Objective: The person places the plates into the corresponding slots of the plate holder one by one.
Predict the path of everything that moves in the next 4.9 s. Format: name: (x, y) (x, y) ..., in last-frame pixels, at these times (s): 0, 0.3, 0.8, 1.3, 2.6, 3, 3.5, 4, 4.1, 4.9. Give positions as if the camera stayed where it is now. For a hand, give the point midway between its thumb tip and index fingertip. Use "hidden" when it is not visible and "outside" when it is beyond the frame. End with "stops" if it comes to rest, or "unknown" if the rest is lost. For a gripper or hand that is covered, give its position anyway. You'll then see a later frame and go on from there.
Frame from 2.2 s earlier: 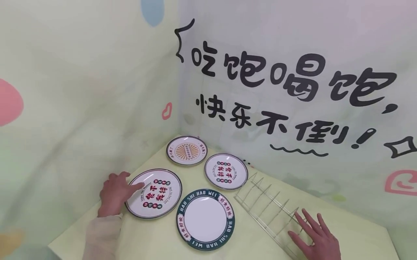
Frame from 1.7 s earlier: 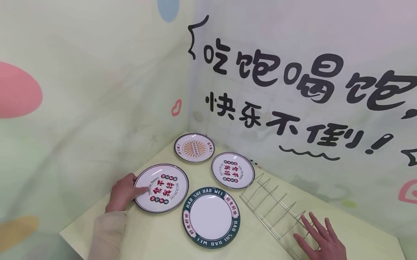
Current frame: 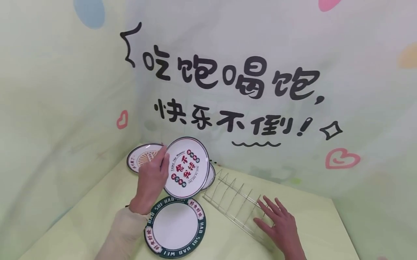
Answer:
white plate with red characters: (184, 168) (202, 162) (216, 163) (222, 166) (219, 177) stops
left hand: (164, 152) (187, 149) (204, 150) (212, 156) (203, 158) (163, 143) (126, 148) (125, 156) (125, 156) (125, 160)

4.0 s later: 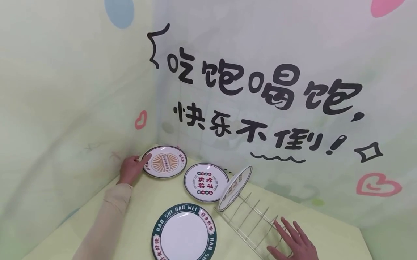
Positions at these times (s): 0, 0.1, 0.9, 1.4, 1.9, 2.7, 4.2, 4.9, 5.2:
orange sunburst plate: (164, 162) (165, 161) (164, 161) (163, 162) (163, 162) (163, 162) (222, 150) (255, 177) (256, 181)
left hand: (139, 156) (139, 157) (139, 160) (138, 162) (137, 163) (137, 152) (201, 133) (246, 167) (247, 172)

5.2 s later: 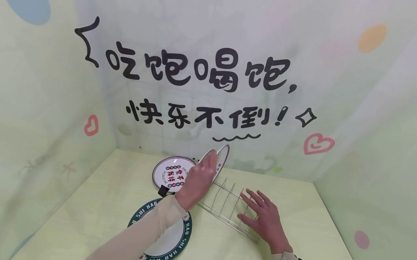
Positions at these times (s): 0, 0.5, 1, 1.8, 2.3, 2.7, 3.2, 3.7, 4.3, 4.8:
orange sunburst plate: (218, 165) (216, 171) (215, 171) (206, 177) stops
left hand: (206, 158) (206, 167) (211, 168) (153, 141) (148, 155) (147, 164) (150, 169) (152, 172) (153, 161) (152, 164)

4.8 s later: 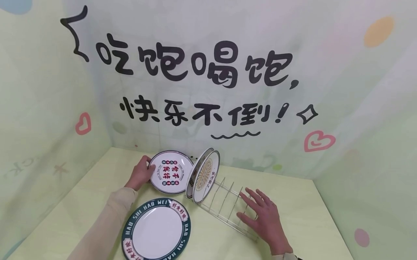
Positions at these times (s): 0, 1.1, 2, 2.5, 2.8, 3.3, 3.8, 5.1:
white plate with red characters: (171, 172) (166, 151) (179, 134) (207, 143) (221, 155) (221, 164) (224, 172) (215, 180)
left hand: (148, 163) (137, 143) (145, 127) (178, 134) (201, 147) (207, 159) (213, 167) (158, 159)

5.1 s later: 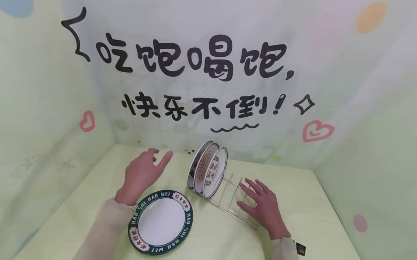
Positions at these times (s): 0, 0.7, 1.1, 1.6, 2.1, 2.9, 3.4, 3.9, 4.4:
green-rimmed plate: (160, 222) (160, 222) (161, 221) (161, 219) (158, 216) (196, 169) (220, 165) (226, 170) (229, 172)
left hand: (159, 152) (141, 204) (141, 208) (143, 201) (139, 195) (177, 151) (209, 148) (219, 153) (221, 160)

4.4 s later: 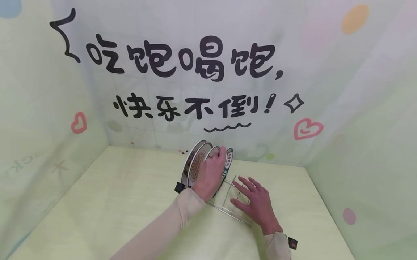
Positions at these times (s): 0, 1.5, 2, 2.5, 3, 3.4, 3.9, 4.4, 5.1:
wire plate rack: (220, 195) (220, 195) (220, 195) (226, 191) (226, 190) (221, 193) (211, 199) (201, 201) (200, 203)
left hand: (214, 159) (222, 171) (218, 197) (221, 196) (221, 197) (213, 200) (198, 202) (186, 200) (191, 197)
right hand: (227, 191) (228, 190) (261, 182) (256, 189) (256, 191) (251, 200) (238, 214) (218, 229) (205, 241)

